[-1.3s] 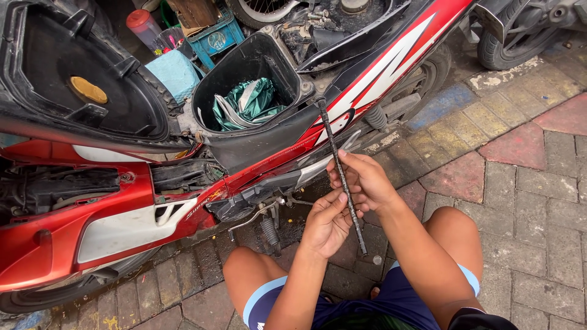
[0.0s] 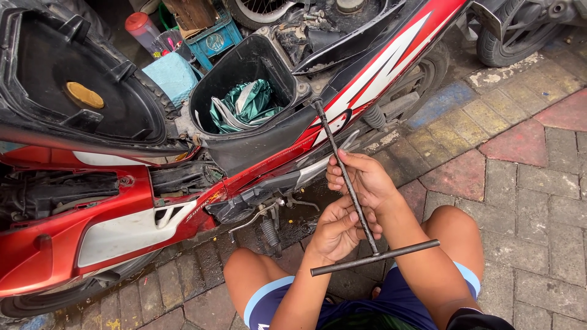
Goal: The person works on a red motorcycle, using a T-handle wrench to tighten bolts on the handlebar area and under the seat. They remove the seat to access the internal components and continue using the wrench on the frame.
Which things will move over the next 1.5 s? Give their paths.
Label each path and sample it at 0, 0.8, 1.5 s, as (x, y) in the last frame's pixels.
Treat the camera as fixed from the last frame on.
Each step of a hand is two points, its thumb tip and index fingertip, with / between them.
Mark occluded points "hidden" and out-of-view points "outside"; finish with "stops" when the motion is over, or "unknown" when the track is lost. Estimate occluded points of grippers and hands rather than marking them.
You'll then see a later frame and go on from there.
right hand: (339, 150)/(330, 162) (334, 145)/(327, 158) (405, 157)/(371, 150)

